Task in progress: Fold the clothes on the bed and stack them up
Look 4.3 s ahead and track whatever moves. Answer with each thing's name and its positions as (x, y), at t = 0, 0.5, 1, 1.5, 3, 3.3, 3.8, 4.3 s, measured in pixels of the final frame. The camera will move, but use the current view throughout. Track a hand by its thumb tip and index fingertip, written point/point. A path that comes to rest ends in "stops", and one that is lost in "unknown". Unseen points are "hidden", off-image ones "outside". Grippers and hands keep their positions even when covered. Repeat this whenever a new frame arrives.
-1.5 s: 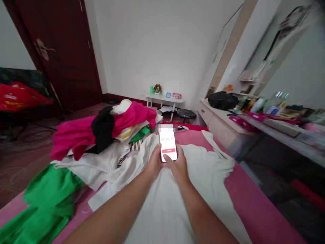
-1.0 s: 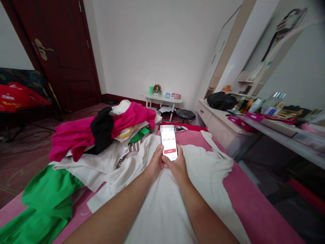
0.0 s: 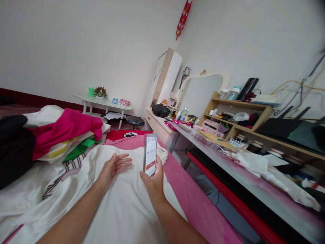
smartphone: (150, 155) (234, 155) (263, 179) hidden hidden hidden hidden hidden
left hand: (118, 153)/(129, 155) (119, 154)/(128, 157) (120, 156)/(129, 159) (119, 156)/(128, 159) (128, 163)/(129, 163) (128, 163)/(129, 163) (128, 163)/(129, 163) (126, 163)/(127, 159)
right hand: (142, 171)/(154, 154) (236, 176)/(239, 153) (284, 199)/(274, 180) unknown

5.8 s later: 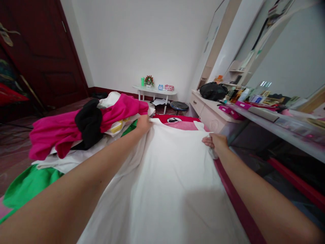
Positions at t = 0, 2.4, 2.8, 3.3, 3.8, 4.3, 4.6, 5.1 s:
white long-sleeved shirt: (172, 178) (174, 183) (178, 182) (163, 187) (160, 190) (182, 176) (179, 173) (175, 165)
left hand: (150, 123)/(149, 121) (113, 106)/(112, 113) (204, 149)/(204, 140) (96, 212)/(96, 195) outside outside (166, 167)/(170, 162) (165, 161)/(164, 149)
right hand: (208, 135)/(205, 136) (155, 183)/(150, 181) (150, 196)/(144, 193) (166, 160)/(162, 152) (172, 139)/(174, 142) (188, 134)/(188, 134) (181, 134)/(175, 132) (166, 137)/(164, 132)

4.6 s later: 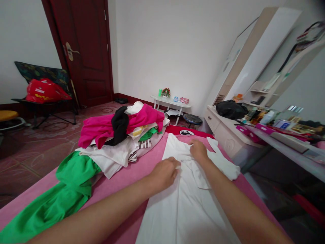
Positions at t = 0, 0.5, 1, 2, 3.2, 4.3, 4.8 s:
white long-sleeved shirt: (188, 186) (185, 178) (191, 182) (194, 192) (194, 191) (191, 191) (190, 189)
left hand: (177, 177)/(181, 173) (176, 171)/(176, 160) unknown
right hand: (193, 148)/(188, 145) (178, 148)/(177, 143) (216, 176)/(218, 177) (213, 178)/(220, 183) (223, 180)/(226, 187) unknown

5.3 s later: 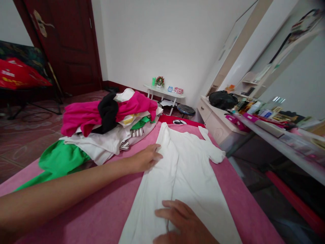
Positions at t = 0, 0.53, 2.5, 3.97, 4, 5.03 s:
white long-sleeved shirt: (180, 178) (180, 181) (183, 171) (172, 177) stops
left hand: (155, 161)/(163, 160) outside (179, 187)/(181, 170) (181, 108)/(177, 113) (179, 108)/(175, 113) unknown
right hand: outside/(155, 239) (169, 225)/(167, 238) (208, 131)/(208, 131) (188, 224)/(181, 193) (185, 224)/(178, 193) (176, 144)/(177, 138)

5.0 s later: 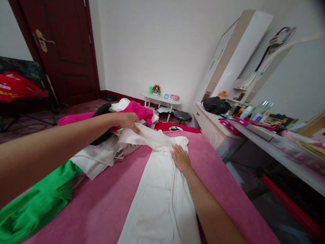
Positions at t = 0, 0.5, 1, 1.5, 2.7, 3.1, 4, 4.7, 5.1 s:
white long-sleeved shirt: (165, 188) (163, 189) (167, 179) (169, 182) (162, 199) (163, 199) (169, 182) (166, 176) (166, 176)
right hand: (172, 151)/(173, 146) (173, 151)/(173, 145) (182, 147)/(185, 142) (182, 142)/(179, 138) (190, 237)/(175, 224) (200, 236)/(183, 225) (189, 172)/(187, 168) (164, 188)/(170, 167) (177, 159)/(182, 151)

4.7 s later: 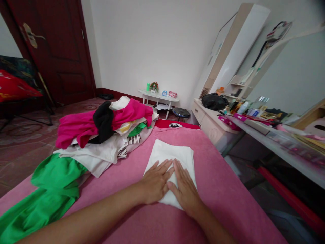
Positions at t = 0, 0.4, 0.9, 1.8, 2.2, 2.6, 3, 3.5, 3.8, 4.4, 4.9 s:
white long-sleeved shirt: (172, 168) (172, 168) (175, 159) (180, 156) (180, 147) (184, 149) (198, 133) (197, 141) stops
left hand: (171, 186)/(177, 168) (164, 152)/(160, 142) unknown
right hand: (168, 183)/(173, 163) (178, 155)/(183, 147) (190, 135)/(193, 135) (197, 159)/(201, 156) (172, 151)/(179, 144) (186, 150)/(185, 144) (198, 135)/(200, 131) (163, 132)/(162, 131) (154, 134)/(157, 128) (165, 156)/(165, 147) (165, 158)/(168, 149)

